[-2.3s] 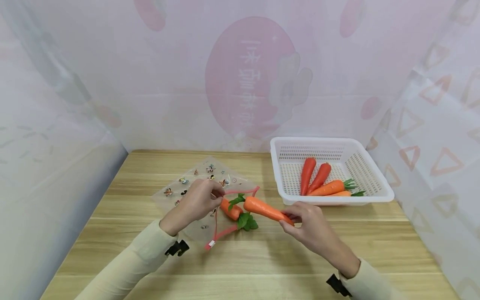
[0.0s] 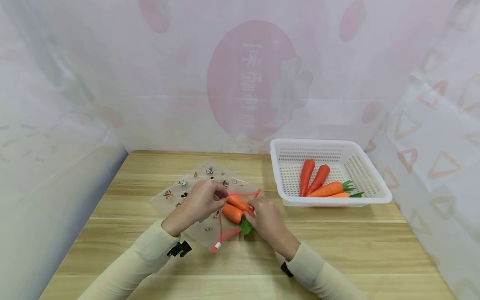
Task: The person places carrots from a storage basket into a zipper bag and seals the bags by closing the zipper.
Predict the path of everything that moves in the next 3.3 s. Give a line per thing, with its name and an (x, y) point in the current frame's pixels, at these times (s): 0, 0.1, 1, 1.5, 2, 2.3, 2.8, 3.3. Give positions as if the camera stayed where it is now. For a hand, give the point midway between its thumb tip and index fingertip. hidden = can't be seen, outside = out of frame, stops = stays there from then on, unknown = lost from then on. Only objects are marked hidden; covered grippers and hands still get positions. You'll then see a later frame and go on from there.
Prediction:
right hand: (239, 209) (240, 209) (265, 207) (287, 206) (316, 190) (329, 187) (338, 192) (340, 195)

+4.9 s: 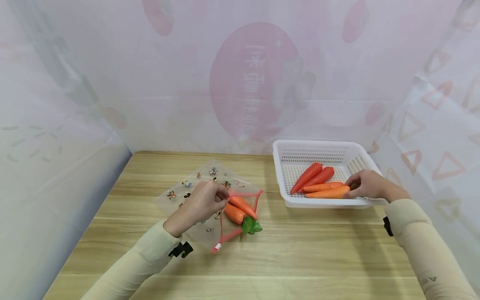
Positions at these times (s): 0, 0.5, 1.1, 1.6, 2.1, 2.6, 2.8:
light orange carrot with green leaves: (331, 193) (330, 190) (329, 186) (325, 183) (321, 182) (310, 191) (303, 194)
right hand: (336, 193) (337, 189) (337, 186) (334, 183) (331, 184) (318, 192) (312, 194)

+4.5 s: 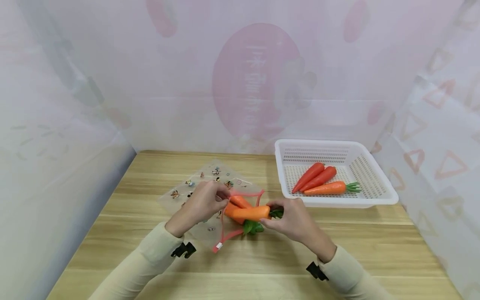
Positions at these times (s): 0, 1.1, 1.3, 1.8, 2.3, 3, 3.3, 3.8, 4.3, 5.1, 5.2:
light orange carrot with green leaves: (250, 214) (231, 216) (230, 220) stops
right hand: (256, 214) (233, 221) (231, 225) (235, 223) (248, 214) (274, 206) (291, 202) (316, 190) (329, 185) (335, 187) (335, 188)

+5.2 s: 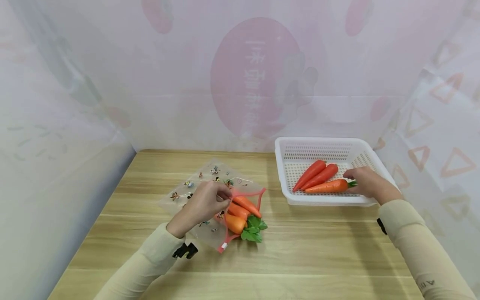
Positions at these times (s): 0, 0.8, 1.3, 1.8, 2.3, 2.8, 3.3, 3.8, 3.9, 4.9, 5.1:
orange carrot with thin green stems: (330, 187) (330, 187) (330, 186) (329, 187) (327, 184) (328, 182) (327, 180) (325, 178) (323, 178) (316, 176) (313, 177)

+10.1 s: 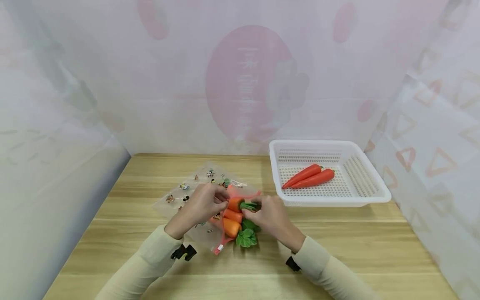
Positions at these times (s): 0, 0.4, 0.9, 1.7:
right hand: (240, 207) (250, 208) (268, 201) unknown

